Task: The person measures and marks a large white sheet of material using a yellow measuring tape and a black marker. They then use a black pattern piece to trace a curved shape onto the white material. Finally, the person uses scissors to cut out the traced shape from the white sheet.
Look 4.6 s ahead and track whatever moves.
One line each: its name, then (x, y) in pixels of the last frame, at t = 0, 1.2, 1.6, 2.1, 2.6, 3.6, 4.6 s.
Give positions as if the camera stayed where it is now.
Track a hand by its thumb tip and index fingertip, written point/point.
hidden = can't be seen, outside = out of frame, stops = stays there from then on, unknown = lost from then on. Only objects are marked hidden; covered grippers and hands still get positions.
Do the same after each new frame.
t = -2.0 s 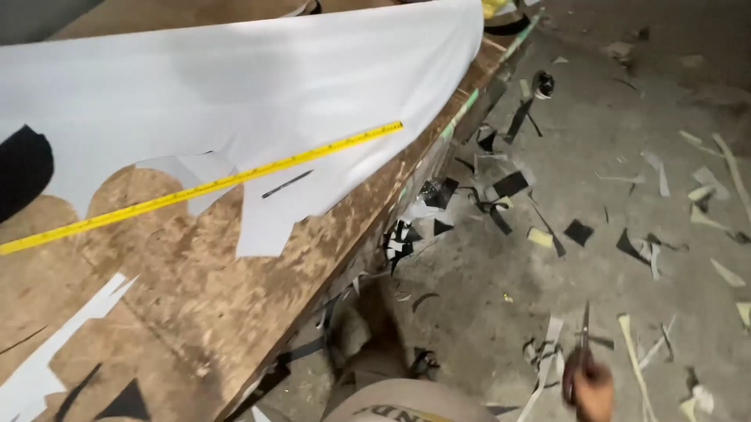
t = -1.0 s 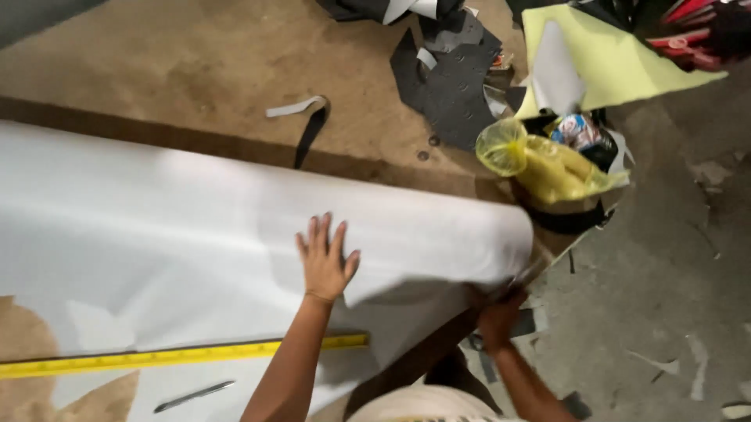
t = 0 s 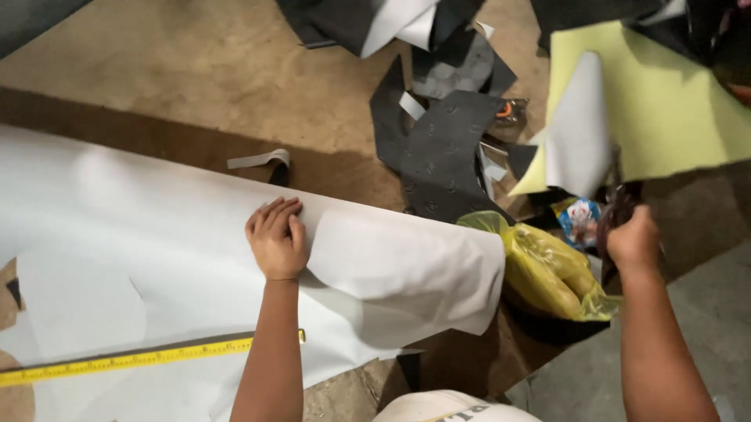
large roll of white sheet material: (235, 264) (193, 247) (197, 250) (190, 250) (189, 242) (195, 248) (203, 241)
curved black embossed piece: (446, 152) (462, 108) (554, 44) (566, 43) (566, 43) hidden hidden
small angular black scrap: (387, 115) (387, 115) (387, 115) (389, 109) (509, 48) hidden hidden
rounded white panel with black backing: (393, 21) (393, 21) (393, 21) (393, 21) outside hidden hidden
left hand: (290, 216)/(301, 205) (284, 217)/(292, 210) (285, 218)/(294, 212) (283, 216)/(291, 211) (283, 222)/(293, 211) (294, 227)/(300, 219) (185, 403)/(183, 393)
right hand: (600, 220)/(627, 215) (480, 133)/(495, 136) (471, 106)/(481, 101) (403, 165)/(411, 124) (442, 35)/(454, 34) unknown

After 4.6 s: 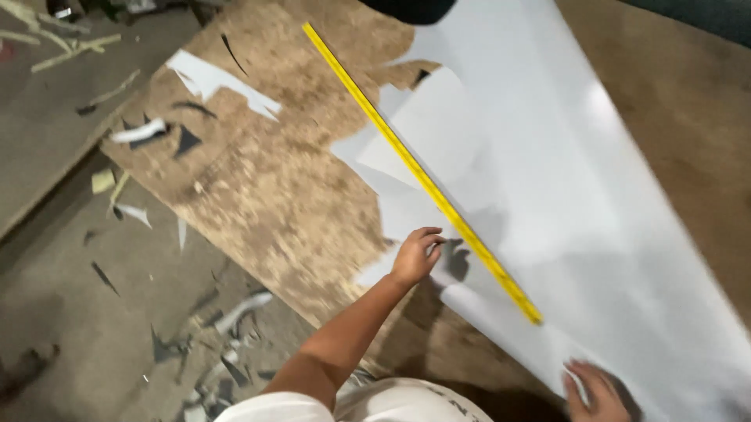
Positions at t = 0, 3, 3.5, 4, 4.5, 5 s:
large roll of white sheet material: (587, 199) (569, 245) (569, 221) stops
white cut panel with black backing: (428, 129) (428, 129) (428, 129) (435, 146) (430, 140) (431, 140)
left hand: (440, 245)/(446, 238) (412, 238)/(438, 225) (385, 192)/(387, 184) (386, 155)/(363, 135) (387, 166)/(369, 156) (382, 160)/(372, 158)
right hand: (569, 374)/(572, 362) outside (466, 296)/(492, 280) unknown

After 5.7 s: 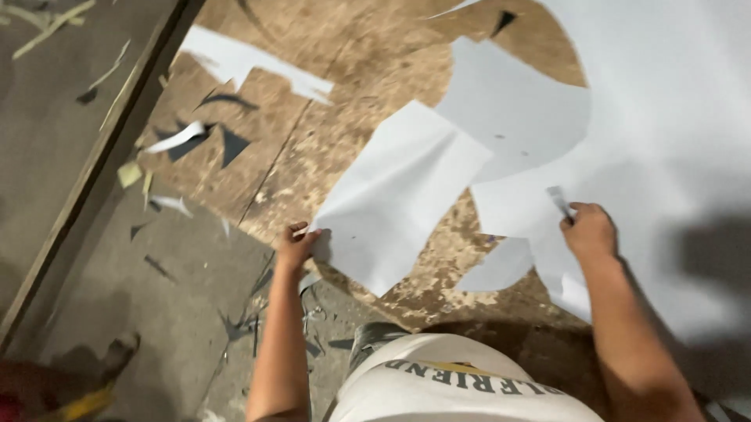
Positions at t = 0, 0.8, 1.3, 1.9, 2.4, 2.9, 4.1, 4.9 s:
black marker pen: (566, 211) (497, 157) (506, 151) (376, 263) (441, 264) (407, 279) hidden (480, 320)
white cut panel with black backing: (397, 197) (292, 213) (300, 211) (272, 144) (259, 144) stops
white notched cut panel with two marks: (510, 108) (505, 107) (513, 100) (374, 213) (388, 216) (373, 199) (500, 283) (450, 246)
left hand: (320, 227)/(305, 225) (221, 239)/(229, 238) (240, 224)/(250, 211) (267, 202)/(274, 206) (324, 262)/(311, 265) (301, 210)/(316, 207) (457, 326)/(462, 261) (372, 261)/(368, 264)
right hand: (562, 218)/(571, 205) (466, 172)/(494, 147) (498, 153)/(504, 143) (384, 285)/(391, 261) (441, 277)/(475, 257) (428, 265)/(437, 256) (525, 300)/(506, 287) (476, 310)/(492, 313)

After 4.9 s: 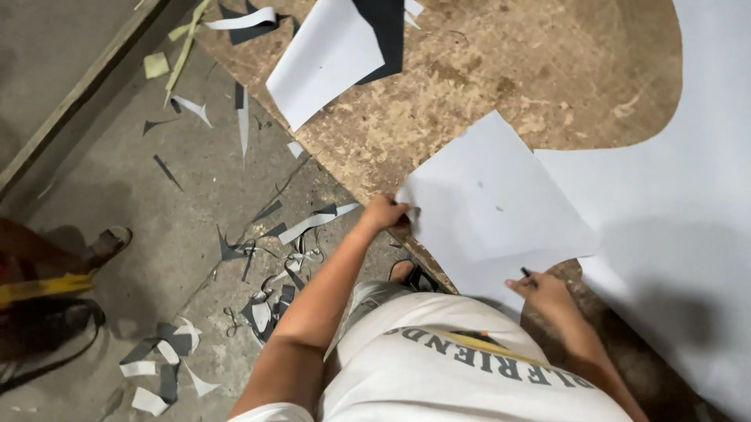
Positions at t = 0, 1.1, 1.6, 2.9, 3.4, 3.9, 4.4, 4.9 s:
black marker pen: (530, 279) (594, 219) (535, 237) (542, 276) (498, 244) (571, 260) (527, 234) (593, 233)
white notched cut panel with two marks: (495, 211) (510, 167) (517, 158) (558, 189) (531, 188) (541, 187) (480, 143) (511, 117)
left hand: (413, 205)/(406, 209) (421, 188)/(419, 182) (477, 207)/(477, 225) (438, 152)/(437, 141) (435, 97)/(423, 111) (422, 124)/(414, 135) (411, 48)/(411, 58) (406, 48)/(398, 62)
right hand: (508, 277)/(520, 285) (576, 208)/(579, 228) (508, 226)/(515, 238) (514, 250)/(520, 264) (482, 251)/(491, 278) (537, 245)/(539, 266) (491, 223)/(508, 256) (563, 228)/(570, 257)

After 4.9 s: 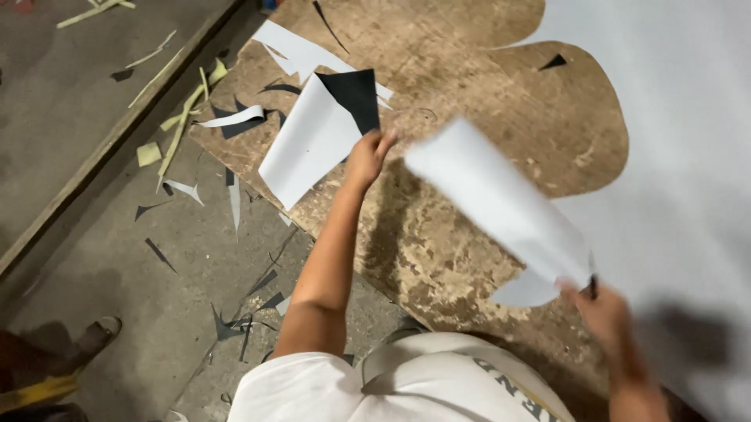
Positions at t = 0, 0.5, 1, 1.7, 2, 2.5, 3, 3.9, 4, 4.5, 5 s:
black marker pen: (593, 285) (586, 326) (640, 322) (587, 327) (550, 328) (570, 330) (583, 316) (605, 295) (608, 280) (557, 277) (607, 355)
white cut panel with black backing: (319, 135) (317, 132) (493, 195) (464, 278) (460, 280) (476, 255) (439, 281) (523, 203) (523, 203) (523, 203) (523, 197)
white notched cut panel with two marks: (499, 202) (548, 228) stops
left hand: (390, 135)/(385, 145) (324, 162)/(317, 155) (498, 261)/(501, 262) (359, 240)/(368, 242) (384, 283)/(368, 275) (394, 232)/(396, 230) (360, 171)/(359, 175) (472, 245)/(471, 235) (491, 291)/(493, 285) (491, 305)/(495, 283) (503, 232)/(520, 216)
right hand: (564, 282)/(576, 310) (559, 327)/(571, 348) (625, 306)/(592, 309) (555, 326)/(568, 318) (525, 342)/(541, 343) (545, 327)/(554, 325) (525, 366)/(528, 360) (582, 289)/(600, 284) (582, 279)/(608, 272) (543, 281)/(552, 276) (590, 344)/(597, 339)

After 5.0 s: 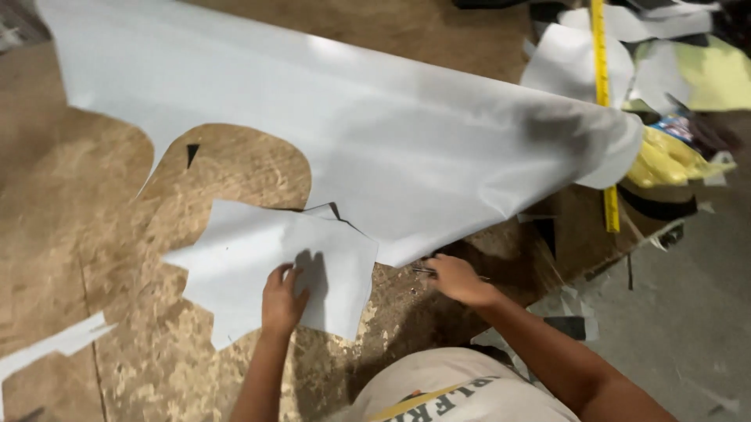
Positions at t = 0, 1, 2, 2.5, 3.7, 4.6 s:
black marker pen: (437, 272) (454, 278) outside (621, 111) (623, 78) (519, 226)
rounded white panel with black backing: (571, 67) (571, 67) (571, 67) (571, 67) (463, 196) (410, 253)
white cut panel with black backing: (276, 267) (313, 259) (692, 4) (691, 45) (691, 45) hidden
white notched cut panel with two marks: (323, 213) (375, 240) (692, 22) (696, 42) hidden hidden
left hand: (306, 289)/(299, 268) (327, 271)/(319, 267) (503, 272)/(496, 249) (503, 278)/(496, 258) (452, 210)/(435, 218) (368, 290)/(362, 303)
right hand: (422, 281)/(424, 268) (429, 297)/(433, 266) (741, 28)/(740, 40) (610, 97)/(609, 111) (600, 84)/(593, 90) (506, 239)/(516, 244)

